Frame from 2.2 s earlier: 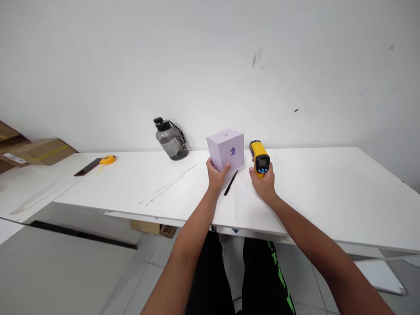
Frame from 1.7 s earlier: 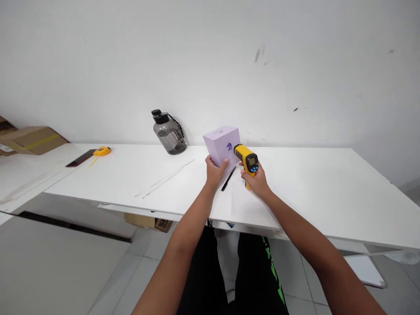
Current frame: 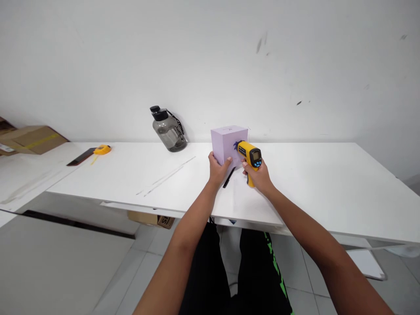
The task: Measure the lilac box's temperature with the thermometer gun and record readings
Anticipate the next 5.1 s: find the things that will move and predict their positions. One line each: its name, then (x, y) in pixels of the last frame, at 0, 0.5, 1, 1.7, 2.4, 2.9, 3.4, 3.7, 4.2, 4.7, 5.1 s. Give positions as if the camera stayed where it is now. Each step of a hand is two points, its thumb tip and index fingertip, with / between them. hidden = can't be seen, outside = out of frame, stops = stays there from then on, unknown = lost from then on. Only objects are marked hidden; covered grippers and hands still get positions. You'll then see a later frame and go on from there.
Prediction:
yellow thermometer gun: (251, 157) (253, 154) (260, 152) (257, 153) (255, 156) (259, 155) (265, 159) stops
black pen: (229, 178) (229, 178) (229, 178) (229, 178) (229, 178) (229, 178) (229, 178) (235, 176) (237, 168) (249, 185) (239, 193)
left hand: (231, 157)/(217, 152) (230, 156)/(216, 152) (227, 154)/(214, 153) (228, 154)/(213, 152) (230, 158)/(211, 150) (229, 160)/(213, 157) (228, 156)/(205, 148) (228, 157)/(207, 148) (228, 159)/(210, 150) unknown
right hand: (242, 162)/(247, 158) (245, 161)/(254, 151) (250, 158)/(268, 144) (253, 163)/(260, 146) (257, 161)/(257, 154) (263, 164)/(258, 154) (244, 176)/(230, 170) (247, 173)/(239, 170) (243, 169)/(244, 163) (242, 176)/(236, 165) (239, 184)/(242, 193)

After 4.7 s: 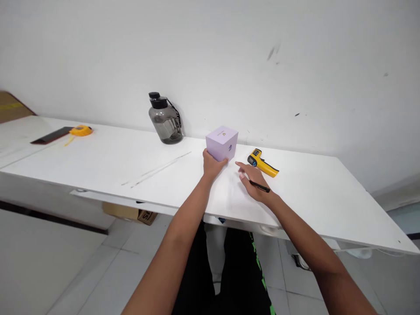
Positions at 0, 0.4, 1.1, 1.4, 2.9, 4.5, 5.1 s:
black pen: (257, 185) (250, 189) (248, 189) (247, 189) (248, 188) (256, 183) (255, 184)
right hand: (240, 177)/(235, 165) (235, 184)/(237, 194) (233, 188)/(239, 198) (234, 188)/(240, 197) (235, 187)/(243, 196) (239, 177)/(240, 190) (239, 177)/(240, 189)

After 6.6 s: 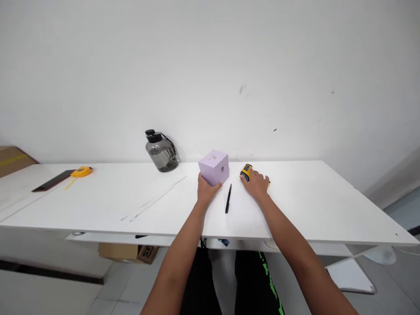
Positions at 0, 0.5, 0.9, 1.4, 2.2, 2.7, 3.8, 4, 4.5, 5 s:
yellow thermometer gun: (247, 172) (246, 169) (234, 178) (234, 177) (236, 177) (236, 177) (237, 177) (236, 178) (238, 176) (243, 175)
left hand: (221, 183)/(204, 172) (215, 178)/(205, 175) (220, 180)/(208, 174) (220, 180)/(208, 174) (222, 182)/(209, 175) stops
right hand: (243, 176)/(251, 170) (247, 168)/(251, 166) (238, 171)/(232, 177) (240, 171)/(233, 176) (242, 170)/(235, 175) (245, 170)/(235, 174) (245, 170)/(235, 175) (244, 171)/(234, 174) (247, 169)/(237, 173) (255, 167)/(240, 170)

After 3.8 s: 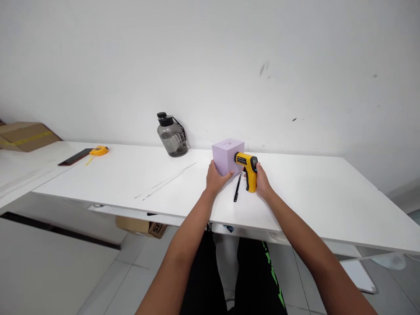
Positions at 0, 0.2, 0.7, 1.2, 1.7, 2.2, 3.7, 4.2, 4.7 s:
yellow thermometer gun: (248, 167) (247, 167) (249, 166) (255, 166) (250, 165) (249, 162) (248, 166) (266, 159) (250, 164)
right hand: (259, 160)/(246, 165) (257, 161)/(245, 164) (261, 159)/(248, 163) (268, 158)/(252, 161) (244, 170)/(254, 156) (244, 169)/(252, 155) (258, 164)/(251, 158) (259, 164)/(268, 154) (249, 171)/(253, 159)

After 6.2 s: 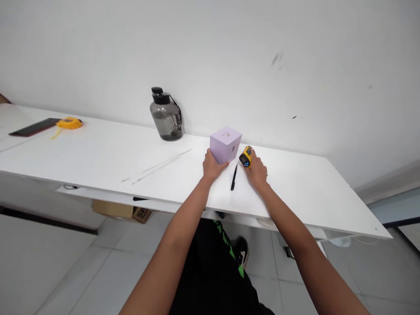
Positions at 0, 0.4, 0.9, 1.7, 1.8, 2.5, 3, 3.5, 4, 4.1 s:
black pen: (234, 178) (234, 178) (234, 178) (234, 178) (234, 178) (242, 188) (255, 177) (258, 177) (255, 174) (254, 175)
right hand: (245, 165)/(252, 150) (244, 166)/(252, 152) (242, 166)/(248, 154) (242, 166)/(245, 156) (244, 169)/(242, 158) (239, 176)/(240, 180) (237, 175)/(241, 186) (239, 175)/(244, 186) (238, 172)/(243, 184) (237, 172)/(238, 182)

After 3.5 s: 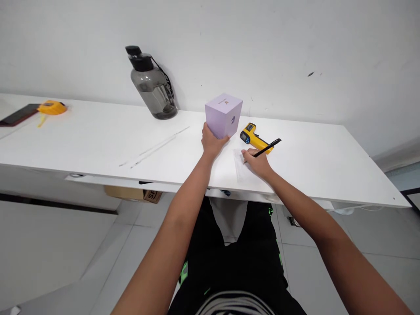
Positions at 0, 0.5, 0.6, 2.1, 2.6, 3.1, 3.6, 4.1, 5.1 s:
black pen: (263, 151) (260, 147) (259, 149) (257, 149) (252, 152) stops
right hand: (241, 150)/(248, 161) (240, 147)/(246, 159) (240, 147)/(241, 158) (238, 147)/(244, 157) (234, 153)/(240, 161) (233, 154)/(239, 162) (233, 154)/(239, 163) (234, 152)/(242, 161) (235, 153)/(244, 159)

